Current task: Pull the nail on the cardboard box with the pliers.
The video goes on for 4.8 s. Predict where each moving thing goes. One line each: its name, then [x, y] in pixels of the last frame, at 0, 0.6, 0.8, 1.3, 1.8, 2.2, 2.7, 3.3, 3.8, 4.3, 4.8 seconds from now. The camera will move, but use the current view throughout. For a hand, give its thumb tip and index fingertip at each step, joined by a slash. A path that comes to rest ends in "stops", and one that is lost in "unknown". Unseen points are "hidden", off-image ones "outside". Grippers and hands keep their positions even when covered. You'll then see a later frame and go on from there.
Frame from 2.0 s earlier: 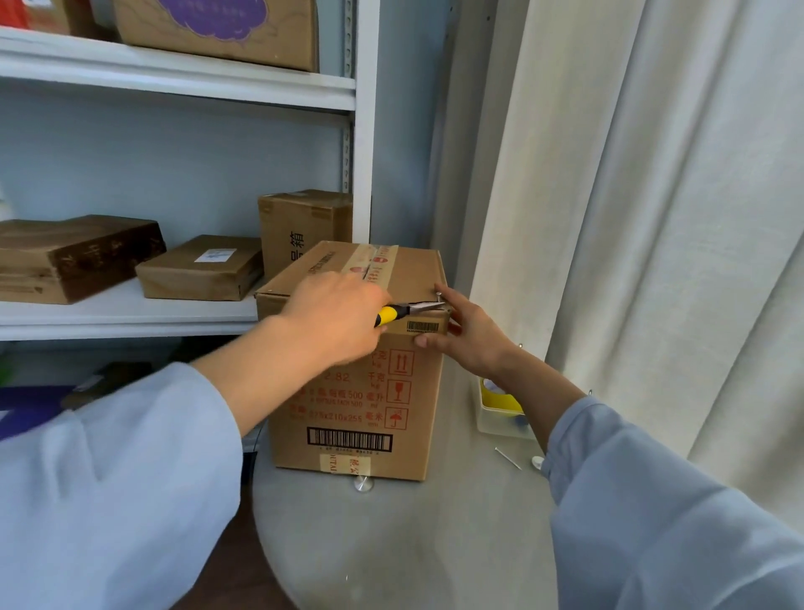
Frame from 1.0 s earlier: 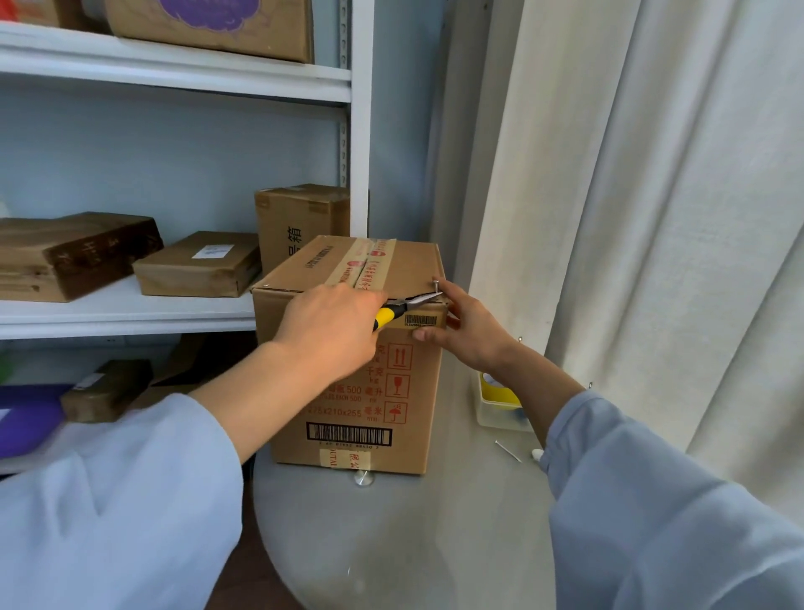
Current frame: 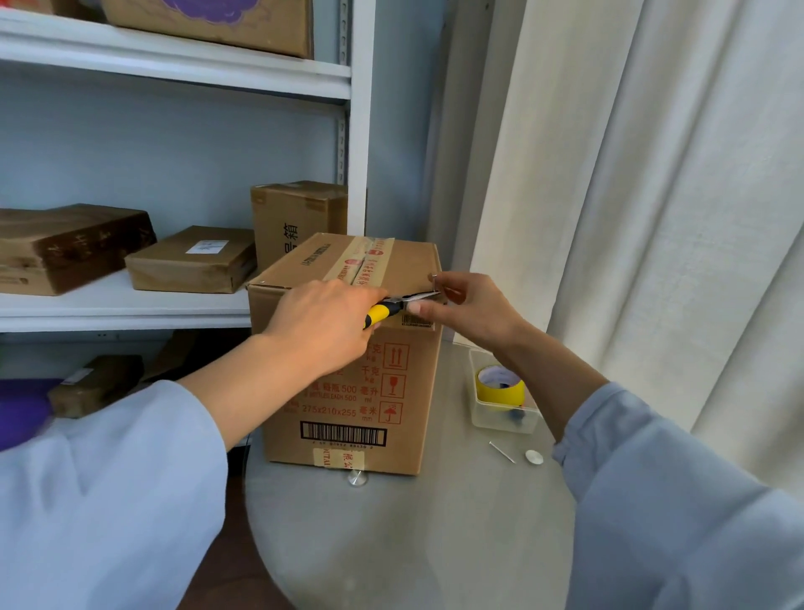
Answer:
yellow and black needle-nose pliers: [388, 307] [387, 307] [390, 305] [388, 296] [396, 283] [440, 319] [469, 432] [469, 450] [467, 441] [394, 341] [345, 284]
silver nail: [435, 285] [438, 285] [438, 286] [437, 281] [445, 260] [502, 295] [502, 427] [498, 448] stops
left hand: [377, 312]/[393, 278] [374, 312]/[393, 265] [369, 307]/[392, 276] [362, 297]/[386, 265] [375, 285]/[396, 257] [420, 320]/[415, 306] [445, 427]/[449, 420] [448, 445]/[449, 441] [441, 434]/[444, 431] [362, 350]/[367, 313] [322, 309]/[333, 296]
right hand: [407, 301]/[425, 276] [450, 290]/[440, 272] [453, 294]/[440, 272] [429, 263]/[423, 270] [441, 252]/[433, 261] [491, 280]/[483, 295] [504, 435]/[502, 434] [503, 450]/[510, 447] [515, 418]/[509, 423] [462, 335]/[456, 330] [431, 346]/[443, 300]

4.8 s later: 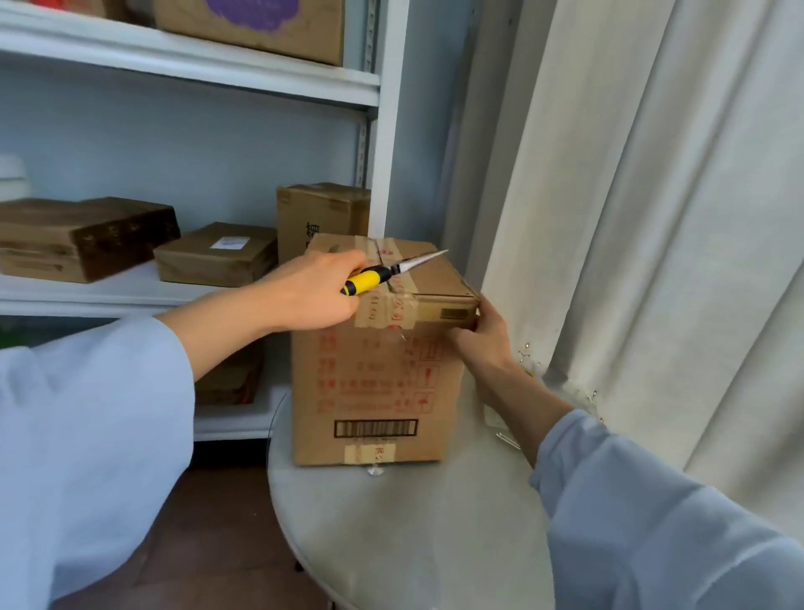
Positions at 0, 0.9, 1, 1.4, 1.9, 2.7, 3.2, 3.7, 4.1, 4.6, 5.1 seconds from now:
taped cardboard box with red print: [381, 352] [338, 343] [335, 343] [352, 351] stops
yellow and black needle-nose pliers: [378, 274] [372, 278] [370, 286] [391, 290] [393, 291] [408, 321] [391, 290] [394, 291] [405, 305] [395, 301] [406, 316]
left hand: [355, 297]/[366, 285] [340, 291]/[360, 268] [339, 293]/[360, 273] [382, 300]/[397, 276] [382, 293]/[401, 281] [377, 329]/[391, 294] [388, 299]/[417, 255] [395, 303]/[426, 267] [401, 311]/[419, 276] [386, 313]/[417, 272] [381, 323]/[409, 286]
right hand: [451, 339]/[463, 296] [370, 309]/[402, 271] [380, 315]/[409, 274] [425, 326]/[447, 281] stops

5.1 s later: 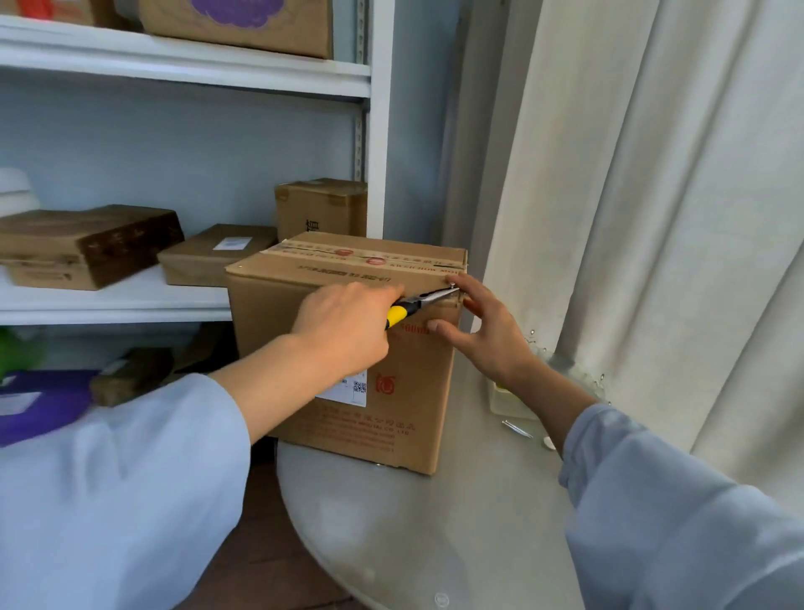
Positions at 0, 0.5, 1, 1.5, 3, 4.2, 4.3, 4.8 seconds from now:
yellow and black needle-nose pliers: [403, 309] [393, 288] [408, 312] [395, 284] [424, 306] [486, 320] [500, 335] [475, 428]
silver nail: [455, 287] [453, 285] [453, 283] [454, 282] [464, 277] [537, 282] [551, 300] [519, 435]
left hand: [379, 318]/[405, 280] [378, 295]/[412, 265] [385, 325]/[408, 271] [394, 291]/[430, 250] [400, 316]/[413, 279] [469, 330]/[457, 329] [480, 344]/[469, 349] [489, 436]/[473, 451]
right hand: [427, 318]/[445, 273] [424, 313]/[444, 270] [428, 318]/[446, 271] [427, 314]/[446, 270] [465, 266]/[457, 268] [535, 270]/[524, 275] [551, 293]/[539, 296] [524, 447]/[530, 436]

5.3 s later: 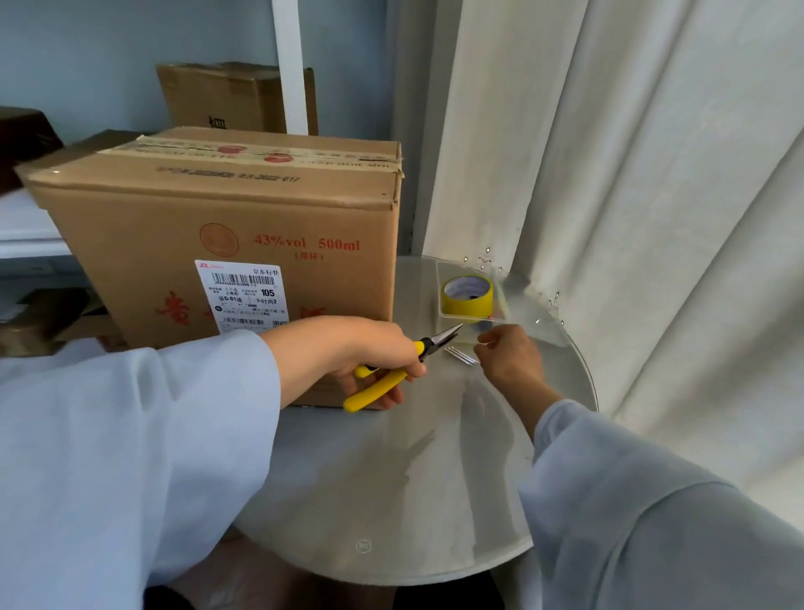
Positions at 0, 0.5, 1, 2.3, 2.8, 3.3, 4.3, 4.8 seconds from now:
taped cardboard box with red print: [232, 262] [242, 284] [231, 285] [246, 291] [256, 291] stops
yellow and black needle-nose pliers: [407, 361] [328, 162] [264, 136] [254, 182] [276, 194] [277, 188] [277, 185] [285, 213]
left hand: [421, 370]/[406, 383] [304, 194]/[305, 185] [226, 175]/[242, 168] [250, 214]/[260, 166] [252, 200]/[281, 183] [263, 209]/[297, 176] [265, 203]/[318, 138] [272, 225]/[307, 178]
right hand: [479, 346]/[479, 338] [446, 223]/[435, 247] [354, 205]/[392, 147] [298, 254]/[354, 171] [305, 253]/[360, 174] [325, 251]/[371, 174] [322, 252]/[370, 174] [329, 250]/[374, 172]

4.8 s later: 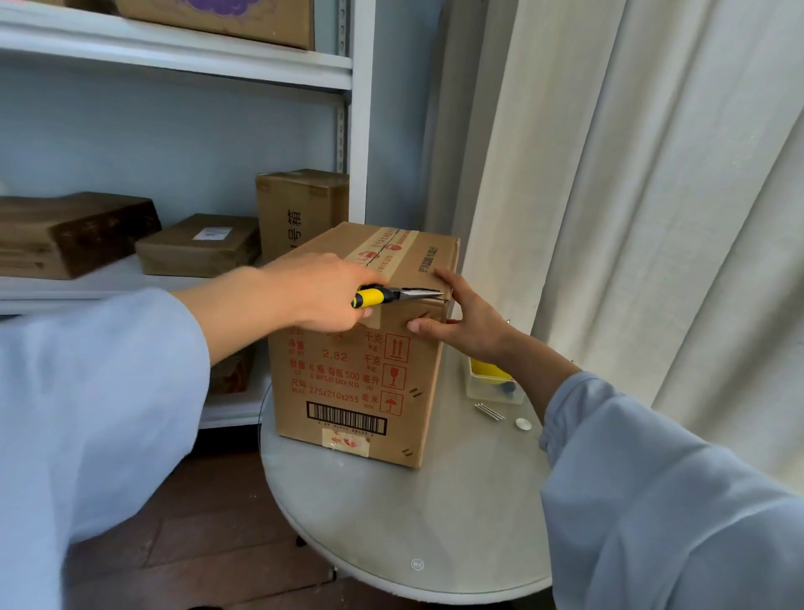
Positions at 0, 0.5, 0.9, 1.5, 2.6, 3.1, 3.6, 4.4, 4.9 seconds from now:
yellow and black needle-nose pliers: [382, 294] [374, 293] [374, 284] [382, 304] [387, 293] [388, 302] [387, 297] [394, 283] [462, 331]
silver nail: [442, 294] [436, 291] [435, 291] [438, 284] [438, 281] [437, 277] [440, 278] [446, 256] [527, 285]
left hand: [376, 303]/[396, 272] [368, 306]/[390, 252] [367, 296]/[390, 255] [362, 315]/[392, 267] [357, 296]/[393, 258] [357, 313]/[392, 261] [356, 303]/[391, 252] [358, 296]/[397, 247] [433, 346]/[428, 341]
right hand: [406, 320]/[434, 266] [404, 321]/[432, 266] [405, 319]/[433, 266] [407, 321]/[433, 266] [404, 319]/[431, 266] [403, 321]/[431, 268] [405, 319]/[433, 267] [434, 254]/[441, 254] [526, 275]/[511, 284]

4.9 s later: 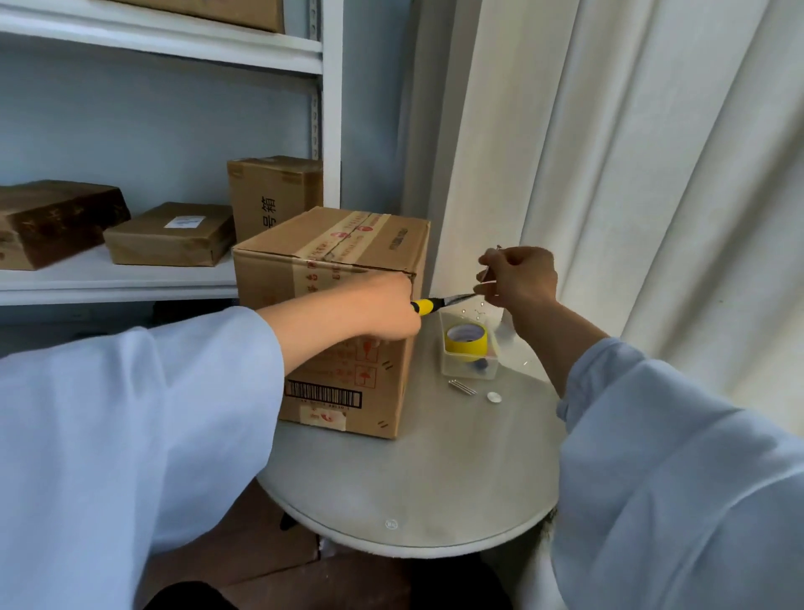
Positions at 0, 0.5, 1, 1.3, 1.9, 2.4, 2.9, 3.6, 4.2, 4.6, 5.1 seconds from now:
taped cardboard box with red print: [333, 322] [333, 322] [333, 322] [333, 322] [333, 322] [333, 322] [333, 322] [333, 322] [333, 322] [320, 326] [314, 259]
yellow and black needle-nose pliers: [431, 304] [441, 403] [443, 399] [444, 398] [382, 327] [402, 367] [471, 422] stops
silver nail: [492, 262] [468, 404] [464, 384] [463, 387] [463, 387] hidden hidden hidden hidden hidden hidden
left hand: [405, 319]/[400, 315] [446, 420]/[434, 427] [450, 415]/[438, 429] [453, 408]/[441, 423] [405, 340]/[393, 339] [447, 360]/[437, 360] [444, 375]/[443, 361] [421, 327]/[452, 319] [299, 294]/[311, 241] [260, 350]/[242, 327] [232, 246]/[238, 218]
right hand: [492, 253]/[478, 262] [471, 415]/[478, 413] [476, 386]/[474, 380] [477, 379]/[476, 378] [436, 325]/[430, 337] [413, 334]/[401, 350] [459, 419]/[473, 417] [447, 378]/[449, 374] [389, 328]/[413, 259] [373, 347]/[382, 363] [399, 270]/[386, 256]

